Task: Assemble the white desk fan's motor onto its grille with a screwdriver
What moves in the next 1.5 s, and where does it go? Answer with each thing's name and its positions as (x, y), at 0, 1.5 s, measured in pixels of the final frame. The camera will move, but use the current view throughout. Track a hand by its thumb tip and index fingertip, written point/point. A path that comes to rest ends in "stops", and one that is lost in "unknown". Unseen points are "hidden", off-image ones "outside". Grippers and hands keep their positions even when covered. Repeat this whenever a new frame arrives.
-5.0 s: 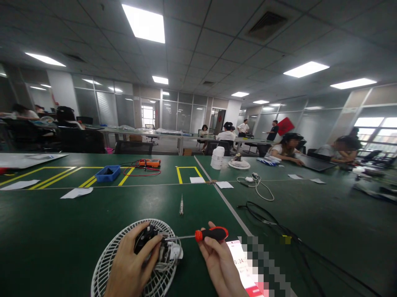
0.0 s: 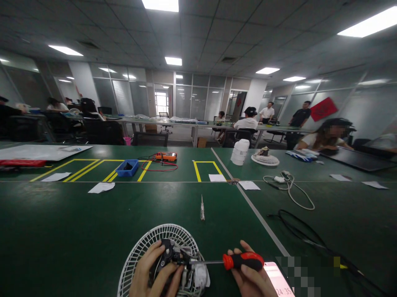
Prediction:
left hand: (174, 263)/(177, 263) (174, 261)/(169, 261)

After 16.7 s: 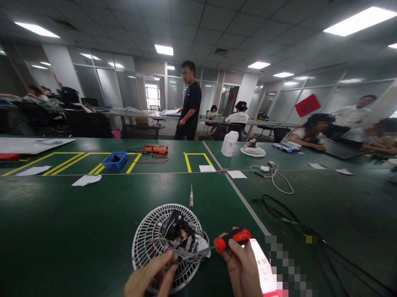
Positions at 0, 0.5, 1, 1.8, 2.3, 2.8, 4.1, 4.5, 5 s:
red and black screwdriver: (220, 244) (218, 242) (217, 240) (227, 238) (231, 241) (228, 240) (219, 240) stops
white fan grille with motor: (169, 246) (169, 246) (169, 246) (167, 246) (168, 247) (165, 248) (152, 252) stops
right hand: (231, 235)/(235, 232) (225, 234)/(227, 227) (224, 239)/(230, 222) (234, 233)/(239, 232) (236, 233)/(244, 235) (233, 233)/(241, 235) (233, 235)/(232, 228) (235, 237)/(231, 229) (233, 232)/(229, 231)

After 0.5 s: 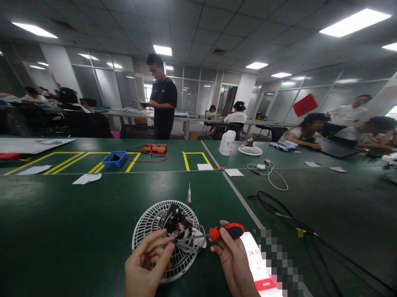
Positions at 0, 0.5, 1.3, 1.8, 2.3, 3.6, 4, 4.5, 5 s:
red and black screwdriver: (214, 234) (214, 233) (224, 231) (227, 233) (224, 232) (215, 233) stops
white fan grille with motor: (167, 239) (167, 239) (166, 239) (167, 240) (164, 241) (152, 245) stops
left hand: (174, 242)/(164, 230) (174, 236)/(169, 220) (174, 236)/(168, 210) (170, 235)/(160, 212) (167, 236)/(159, 218) (158, 236)/(152, 212) (163, 230)/(156, 211) (160, 236)/(170, 215) (160, 233)/(167, 218)
right hand: (220, 226)/(224, 221) (220, 230)/(226, 216) (229, 225)/(235, 225) (232, 226)/(239, 228) (228, 226)/(237, 228) (229, 227)/(229, 222) (231, 229)/(227, 223) (228, 225)/(225, 224) (224, 224)/(227, 220)

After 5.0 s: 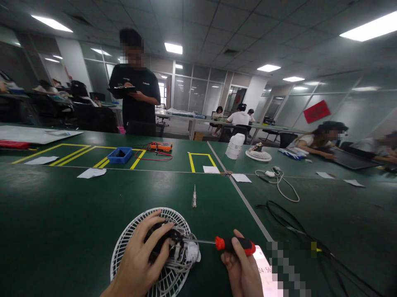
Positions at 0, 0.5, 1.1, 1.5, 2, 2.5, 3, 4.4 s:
left hand: (163, 239)/(172, 224) (165, 237)/(168, 221) (167, 242)/(162, 223) (167, 241)/(157, 217) (166, 239)/(161, 213) (181, 273)/(196, 270) (173, 247)/(175, 228) (166, 240)/(163, 217)
right hand: (233, 236)/(235, 230) (230, 236)/(233, 231) (227, 242)/(227, 240) (230, 240)/(227, 231) (236, 241)/(235, 228) (236, 238)/(234, 228) (237, 235)/(234, 227) (227, 236)/(231, 232)

